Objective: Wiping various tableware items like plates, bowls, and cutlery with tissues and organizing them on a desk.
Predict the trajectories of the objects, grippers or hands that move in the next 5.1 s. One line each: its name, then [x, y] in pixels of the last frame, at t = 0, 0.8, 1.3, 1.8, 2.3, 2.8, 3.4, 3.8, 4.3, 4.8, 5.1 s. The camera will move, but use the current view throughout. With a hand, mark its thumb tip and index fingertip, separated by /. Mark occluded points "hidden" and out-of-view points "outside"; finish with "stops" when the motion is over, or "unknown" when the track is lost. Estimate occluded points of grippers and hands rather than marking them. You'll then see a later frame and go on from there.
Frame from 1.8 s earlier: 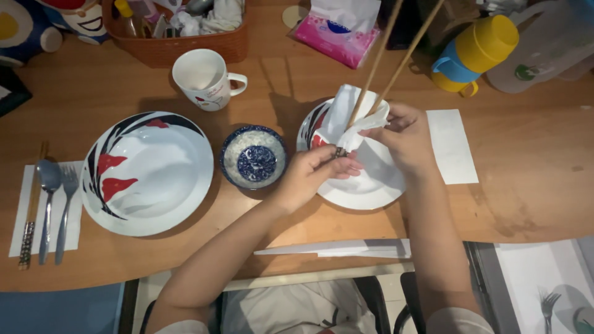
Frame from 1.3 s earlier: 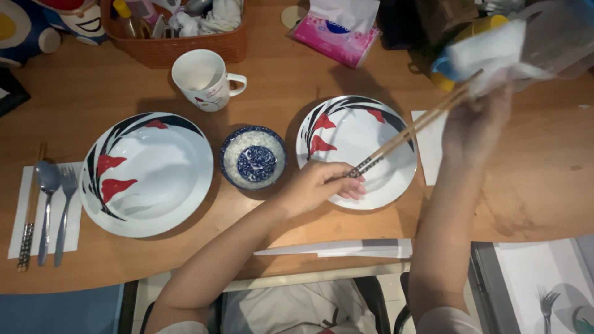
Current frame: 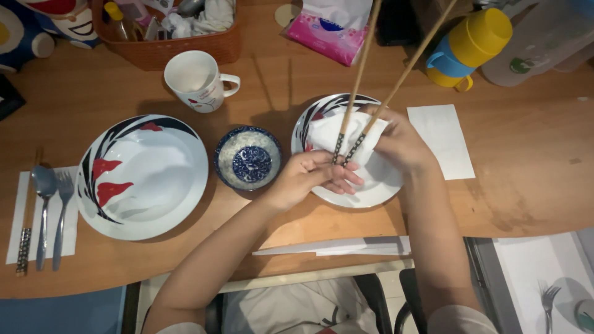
wooden chopstick with patterned end: [357, 79] [392, 100] [384, 94] [378, 89] [401, 101] [395, 112] [383, 92] [398, 116] [390, 110] [388, 97] [394, 111]
wooden chopstick with patterned end: [399, 83] [423, 113] [425, 115] [412, 105] [443, 125] [432, 134] [425, 110] [432, 140] [423, 131] [426, 117] [427, 131]
crumpled white tissue: [345, 135] [404, 102] [380, 124] [375, 124] [396, 124] [411, 104] [377, 120] [425, 90] [405, 100] [382, 115] [417, 87]
left hand: [338, 168]/[353, 168] [351, 181]/[361, 183] [346, 178]/[358, 181] [347, 179]/[360, 180] [351, 186]/[363, 187] [351, 191]/[364, 192] [346, 178]/[358, 180] [351, 190]/[363, 194] [351, 191]/[360, 190] [347, 182]/[356, 183] [350, 188]/[357, 188]
right hand: [365, 138]/[359, 115] [395, 108]/[399, 83] [377, 139]/[372, 110] [378, 130]/[373, 107] [401, 121]/[394, 105] [417, 122]/[414, 83] [377, 135]/[372, 108] [420, 93]/[427, 71] [405, 108]/[406, 85] [382, 118]/[380, 103] [419, 95]/[426, 74]

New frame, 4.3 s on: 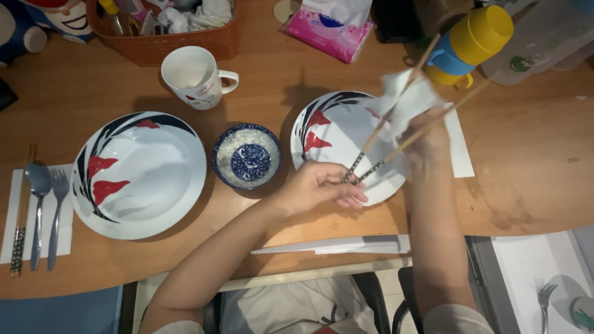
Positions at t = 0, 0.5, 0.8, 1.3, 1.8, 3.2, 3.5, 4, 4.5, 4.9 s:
wooden chopstick with patterned end: [392, 109] [389, 96] [396, 110] [389, 100] [390, 104] [380, 97] [376, 97] [354, 92] [393, 114] [374, 144]
wooden chopstick with patterned end: [424, 131] [427, 117] [429, 132] [424, 124] [424, 123] [434, 120] [427, 118] [421, 108] [437, 150] [388, 170]
crumpled white tissue: [407, 100] [383, 115] [418, 87] [396, 103] [401, 98] [359, 143] [365, 128] [333, 153] [397, 112] [489, 58]
left hand: [352, 190]/[360, 189] [348, 181]/[357, 182] [350, 187]/[358, 188] [349, 187]/[356, 182] [347, 185]/[352, 180] [345, 187]/[348, 179] [346, 186]/[347, 179] [343, 183]/[349, 171] [351, 195]/[357, 190] [349, 195]/[355, 192]
right hand: [407, 107]/[408, 85] [383, 118]/[381, 103] [421, 95]/[427, 74] [396, 106]/[399, 82] [407, 107]/[408, 97] [366, 143]/[358, 125] [369, 129]/[363, 115] [349, 147]/[344, 132] [400, 117]/[396, 96] [487, 82]/[486, 57]

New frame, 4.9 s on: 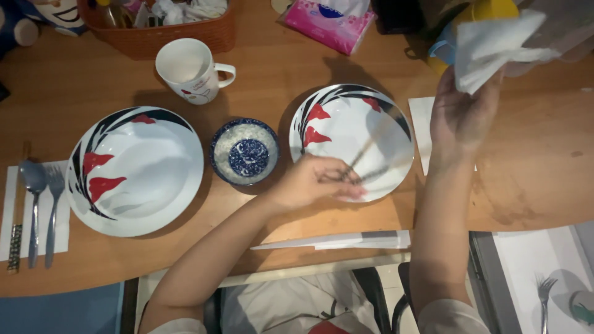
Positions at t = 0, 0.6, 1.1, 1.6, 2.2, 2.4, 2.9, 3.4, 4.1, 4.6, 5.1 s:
wooden chopstick with patterned end: [376, 137] [286, 67] [310, 67] [359, 91] [338, 86] [390, 113] [341, 115] [402, 124] [358, 83] [355, 85] [395, 113]
wooden chopstick with patterned end: [390, 164] [352, 69] [348, 69] [391, 85] [373, 76] [403, 100] [389, 75] [412, 104] [410, 87] [405, 93] [432, 143]
crumpled white tissue: [494, 48] [328, 122] [343, 124] [377, 106] [353, 125] [409, 92] [363, 121] [425, 82] [376, 80] [330, 151] [408, 99]
left hand: [350, 190]/[356, 186] [329, 152]/[326, 138] [332, 153]/[339, 141] [340, 165]/[347, 159] [332, 156]/[338, 154] [341, 171]/[348, 163] [334, 161]/[342, 152] [345, 176]/[352, 170] [343, 172]/[355, 167] [344, 172]/[355, 168] [349, 191]/[361, 188]
right hand: [491, 73]/[491, 48] [347, 130]/[338, 117] [350, 122]/[348, 110] [376, 110]/[379, 95] [355, 127]/[357, 111] [421, 98]/[415, 77] [376, 116]/[380, 101] [425, 91]/[427, 77] [402, 99]/[395, 91] [347, 150]/[336, 138] [404, 107]/[398, 89]

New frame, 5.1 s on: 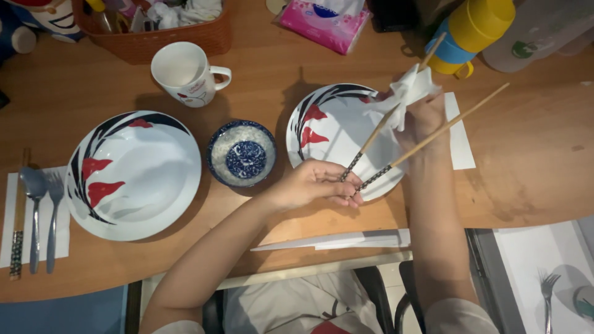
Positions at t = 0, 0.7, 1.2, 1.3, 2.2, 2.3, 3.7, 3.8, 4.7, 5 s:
wooden chopstick with patterned end: [393, 109] [387, 95] [354, 85] [366, 82] [365, 139] [341, 88] [468, 151] [455, 149] [425, 137] [422, 135]
wooden chopstick with patterned end: [431, 138] [431, 129] [411, 99] [415, 113] [398, 152] [386, 92] [505, 153] [477, 153] [441, 140] [439, 142]
crumpled white tissue: [405, 95] [376, 114] [329, 148] [340, 146] [480, 57] [461, 88] [454, 210] stops
left hand: [348, 188]/[359, 186] [347, 187]/[359, 184] [341, 178]/[353, 170] [342, 181]/[354, 175] [344, 193]/[354, 189] [337, 174]/[349, 167] [443, 212]/[444, 203] [431, 211]/[430, 202] [426, 209]/[424, 202] [425, 209]/[423, 201]
right hand: [401, 103]/[395, 85] [381, 120]/[377, 103] [348, 149]/[344, 133] [351, 147]/[347, 131] [499, 74]/[503, 48] [472, 93]/[480, 73] [493, 182]/[500, 175] [473, 177]/[478, 171] [442, 168]/[442, 162] [442, 172]/[442, 166]

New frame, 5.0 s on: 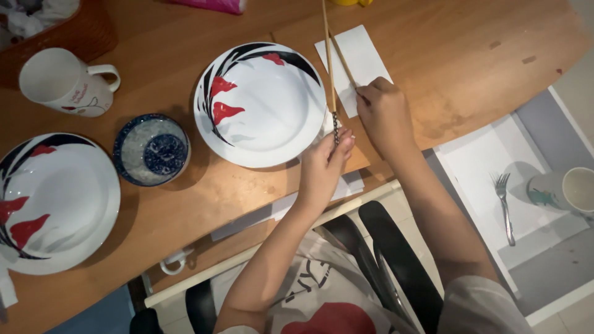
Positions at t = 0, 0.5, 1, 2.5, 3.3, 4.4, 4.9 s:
wooden chopstick with patterned end: [329, 65] [329, 66] [339, 69] [336, 77] stops
right hand: [360, 97]/[359, 92] [357, 101]/[359, 94] [343, 115]/[349, 103] [372, 107]/[376, 100] [366, 123]/[363, 114] [363, 116]/[364, 108] [331, 64]/[342, 55]

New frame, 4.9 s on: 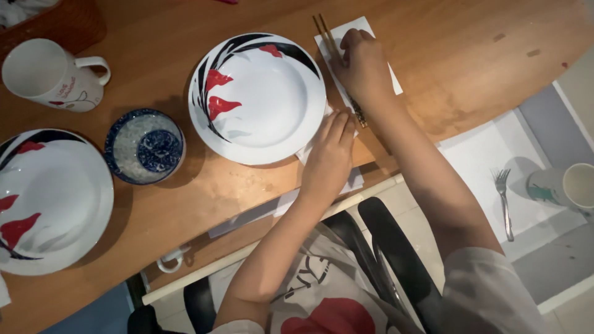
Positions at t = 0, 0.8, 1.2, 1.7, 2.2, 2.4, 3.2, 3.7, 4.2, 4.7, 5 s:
wooden chopstick with patterned end: [343, 71] [346, 72] [346, 71] [344, 71] [343, 71] [343, 71] [345, 73] [344, 74] [344, 74] [344, 74] [358, 99]
right hand: [333, 58]/[344, 49] [335, 43]/[342, 40] [336, 29]/[333, 18] [343, 26]/[332, 21] [370, 90]/[370, 83] [367, 111]/[367, 102] [357, 122]/[358, 111] [370, 115]/[366, 108] [347, 55]/[346, 43] [322, 38]/[332, 25] [324, 35]/[334, 24]

